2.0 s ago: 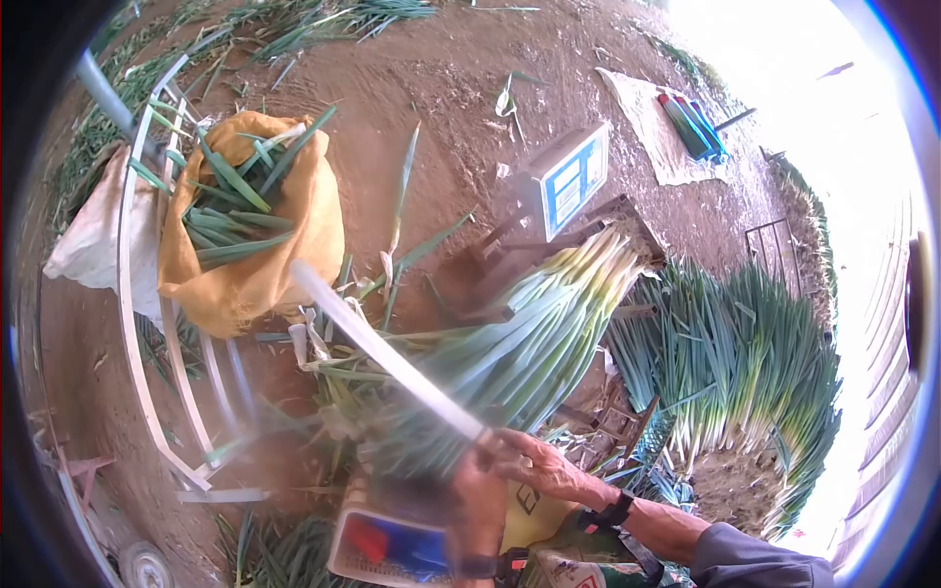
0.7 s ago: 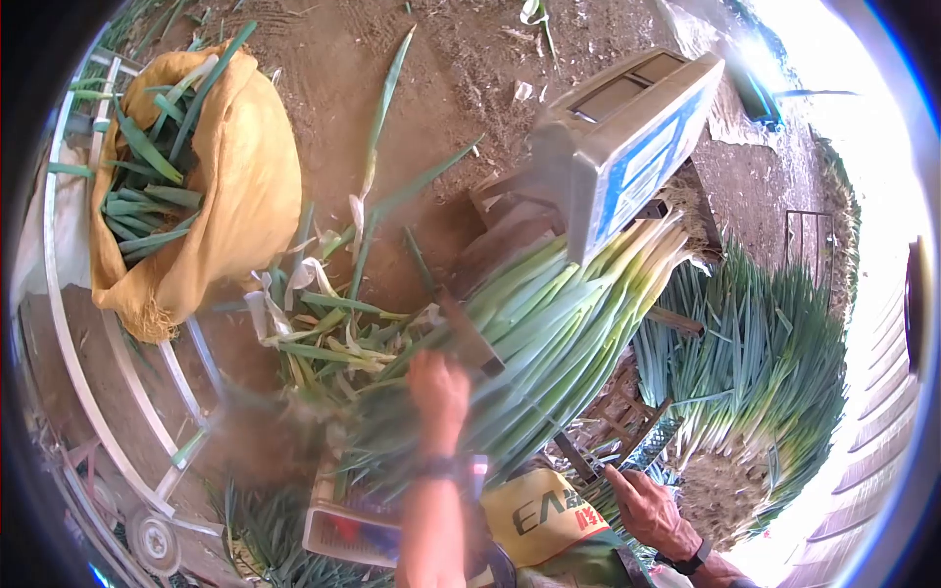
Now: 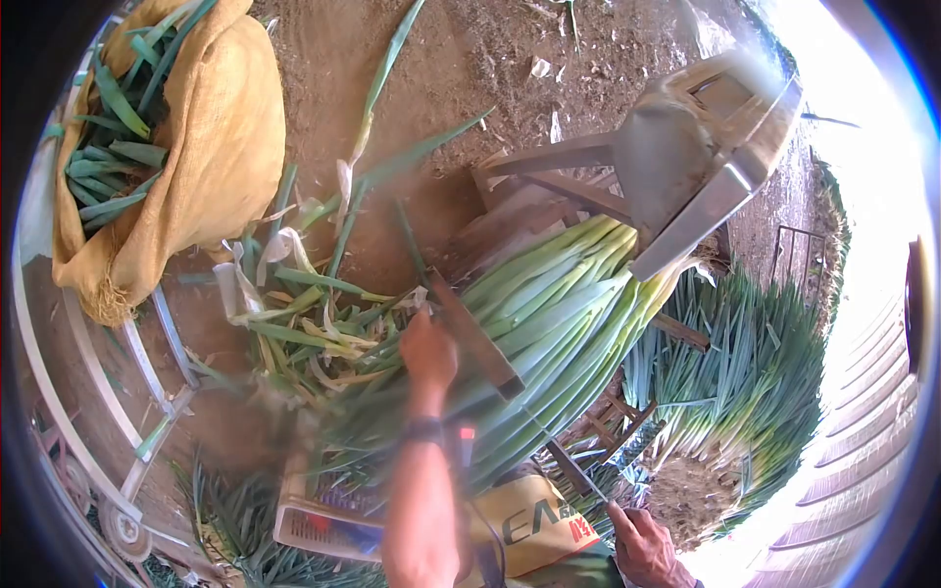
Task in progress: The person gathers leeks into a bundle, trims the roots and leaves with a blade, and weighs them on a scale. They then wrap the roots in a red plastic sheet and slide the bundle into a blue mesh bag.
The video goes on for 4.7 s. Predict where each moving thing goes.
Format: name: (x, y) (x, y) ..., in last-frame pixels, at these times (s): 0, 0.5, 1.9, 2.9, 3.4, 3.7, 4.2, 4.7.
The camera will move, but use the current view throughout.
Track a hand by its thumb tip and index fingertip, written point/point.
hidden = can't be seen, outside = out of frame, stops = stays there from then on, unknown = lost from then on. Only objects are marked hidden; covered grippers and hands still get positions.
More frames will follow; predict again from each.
long knife: (544, 434) (538, 429) (541, 436) (546, 438) (547, 444) (563, 460) (571, 473) hidden
bunch of green leek leaf tops: (390, 426) (390, 426) (462, 429) (481, 437) (483, 442) (488, 444) (480, 451) (473, 457)
left hand: (438, 321)/(428, 305) (435, 324)/(435, 325) (464, 363)/(463, 362) (467, 365)/(484, 365) (466, 385)/(483, 385) (472, 376)/(487, 379) (466, 375)/(479, 376) (468, 378)/(478, 380)
right hand: (627, 538)/(611, 505) (606, 528)/(590, 497) (584, 489)/(561, 455) (592, 500)/(574, 466) (587, 498)/(572, 461) (590, 532)/(591, 503) (577, 524)/(582, 522) (556, 474)/(555, 471)

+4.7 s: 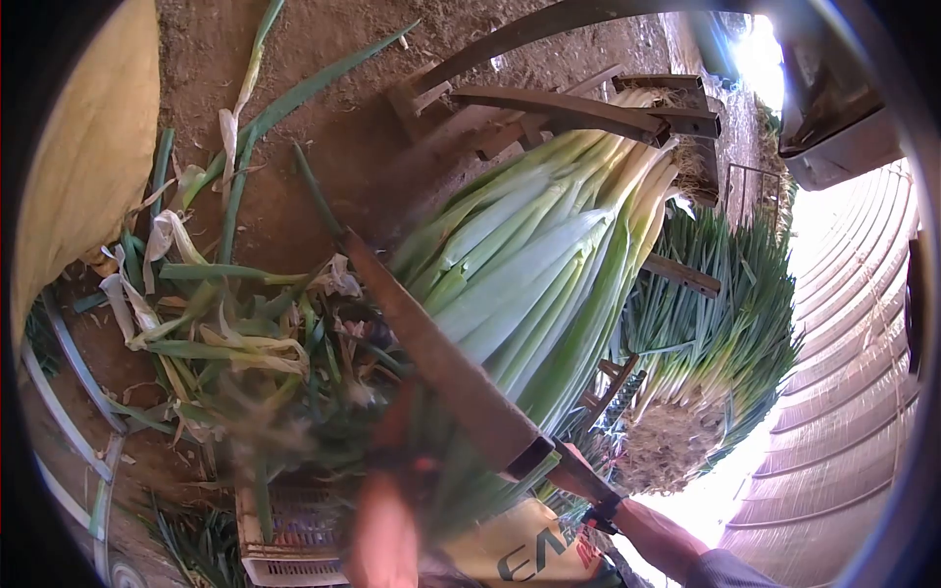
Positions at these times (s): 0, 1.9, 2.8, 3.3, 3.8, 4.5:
bunch of green leek leaf tops: (444, 467) (90, 148) hidden hidden hidden hidden

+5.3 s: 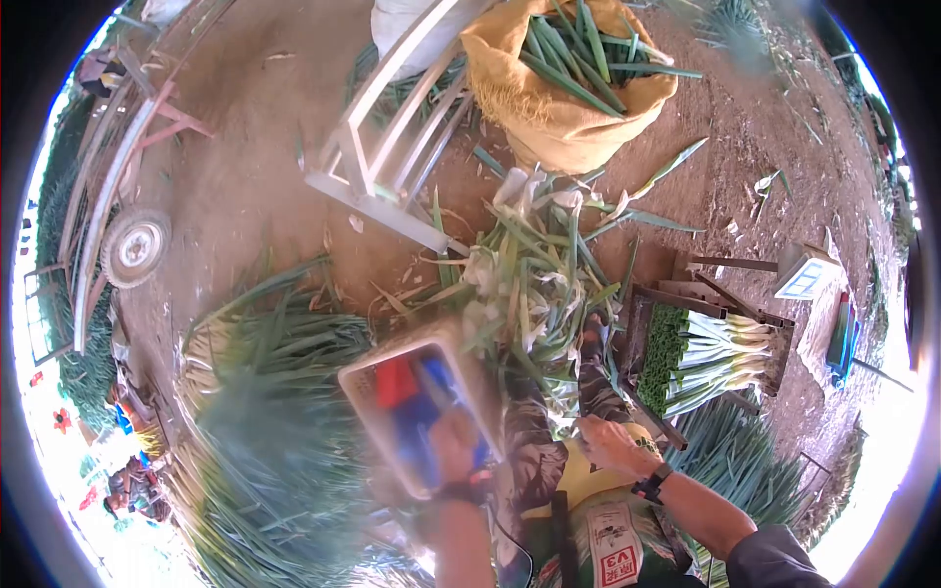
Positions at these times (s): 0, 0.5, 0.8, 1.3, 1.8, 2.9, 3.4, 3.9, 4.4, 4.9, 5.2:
red plastic sheet: (394, 382) (394, 382) (394, 382) (394, 382) (394, 382) (516, 417) (580, 405) (591, 420) (607, 429) (618, 460) (619, 485)
blue mesh bag: hidden hidden hidden hidden hidden (436, 419) (448, 439) (447, 447) (386, 494) (378, 380) (563, 337)
left hand: (454, 414)/(461, 414) (444, 371)/(451, 367) (440, 367)/(451, 368) (443, 386)/(450, 387) (434, 403)/(423, 392) (539, 436)/(538, 425) (462, 427)/(458, 438) (438, 506)/(439, 513) (306, 567)/(312, 562) (391, 543)/(386, 544) (619, 443)/(624, 435)
right hand: (580, 443)/(579, 429) (586, 428)/(585, 418) (582, 426)/(581, 417) (578, 424)/(576, 415) (578, 412)/(571, 401) (542, 410)/(539, 408) (601, 384)/(598, 378) (607, 396)/(608, 389) (631, 401)/(630, 389) (671, 450)/(677, 448) (691, 486)/(692, 483)

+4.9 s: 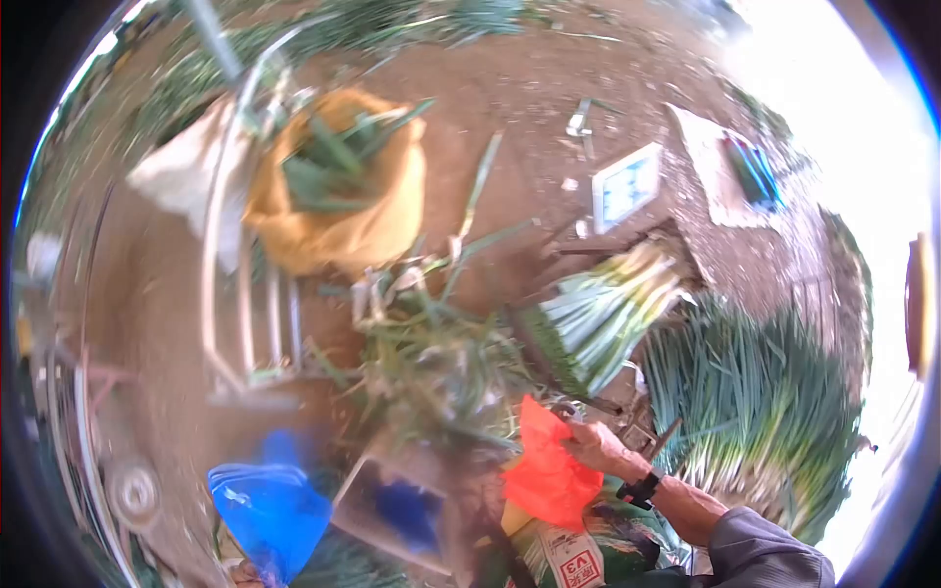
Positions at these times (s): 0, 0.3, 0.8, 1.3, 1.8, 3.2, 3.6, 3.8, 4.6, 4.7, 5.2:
red plastic sheet: (551, 467) (585, 479) (661, 459) (681, 451) (695, 413) (709, 353) (689, 353) (689, 360) (695, 343) (691, 344) (682, 358)
blue mesh bag: (271, 512) (360, 434) (643, 377) (647, 336) (614, 328) (603, 317) stops
left hand: (274, 585)/(274, 587) (363, 502)/(355, 497) (741, 370)/(732, 364) (697, 323)/(694, 323) (673, 306)/(668, 307) (743, 321)/(732, 317) (728, 322)/(719, 326) (724, 326)/(710, 330) (738, 308)/(728, 303) (734, 307)/(724, 303) (727, 328)/(718, 328)
right hand: (562, 445)/(571, 438) (628, 451)/(631, 447) (723, 441)/(719, 438) (735, 431)/(731, 428) (746, 385)/(741, 385) (760, 320)/(751, 321) (750, 328)/(743, 328) (752, 326)/(745, 328) (767, 306)/(751, 312) (765, 314)/(750, 321) (751, 327)/(745, 333)

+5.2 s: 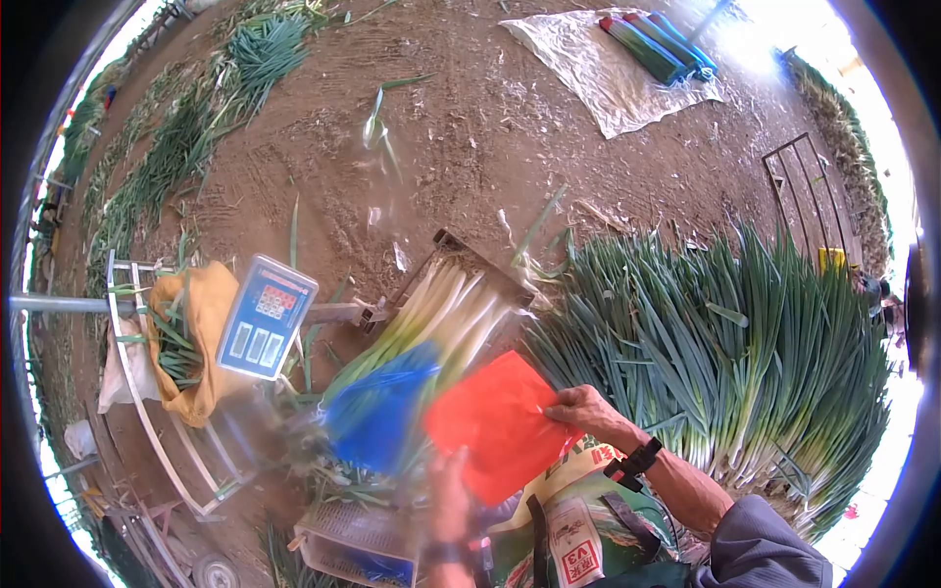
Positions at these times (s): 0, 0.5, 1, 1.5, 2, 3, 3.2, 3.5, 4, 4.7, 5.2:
red plastic sheet: (500, 426) (471, 428) (490, 454) (490, 450) (490, 473) (508, 426) (501, 421) (495, 415) (481, 408) (473, 388) (493, 310)
single trimmed leek: hidden hidden hidden hidden hidden (400, 310) (393, 300) (439, 291) (639, 294) hidden hidden
left hand: (462, 448)/(464, 438) (475, 437)/(463, 426) (482, 443)/(479, 428) (452, 446)/(440, 436) (432, 456)/(433, 446) (492, 474)/(495, 476) (486, 470)/(489, 472) (478, 465)/(480, 467) (459, 443)/(455, 444) (476, 396)/(470, 407) (516, 331)/(498, 332)
right hand: (549, 412)/(548, 415) (508, 457)/(512, 429) (505, 446)/(505, 442) (513, 431)/(509, 432) (505, 454)/(507, 452) (435, 275)/(432, 272) (438, 262)/(435, 260) (529, 237)/(530, 236) (722, 367)/(727, 365) (716, 441)/(723, 437) (537, 334)/(515, 304)

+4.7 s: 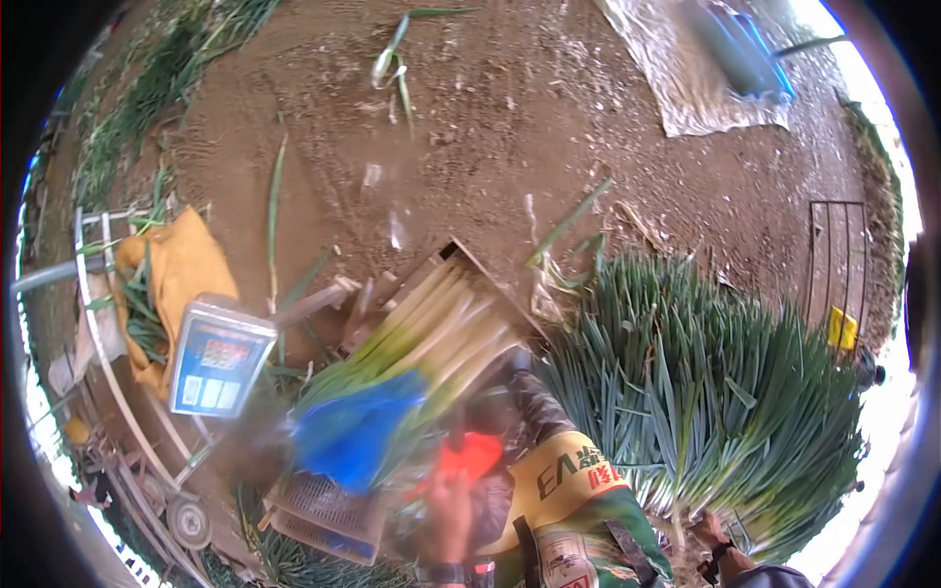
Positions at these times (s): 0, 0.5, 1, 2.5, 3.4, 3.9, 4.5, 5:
red plastic sheet: (462, 462) (508, 446) (467, 482) (424, 397) (426, 389) (428, 357) (506, 275) (500, 292)
metal end plate with two prongs: (497, 288) (497, 288) (497, 288) (492, 266) (563, 222) (650, 180) (644, 175) (644, 175)
left hand: (464, 474)/(455, 482) (530, 481)/(509, 482) (493, 512)/(479, 509) (400, 460)/(402, 462) (391, 447)/(385, 443) (403, 416)/(397, 424) (485, 335)/(471, 349) (454, 327)/(447, 319)
right hand: (685, 524)/(693, 519) (554, 480)/(539, 452) (511, 493)/(489, 473) (518, 312)/(522, 310) (594, 255)/(601, 262) (653, 201)/(653, 212) (537, 318)/(529, 279) (567, 296)/(566, 287)

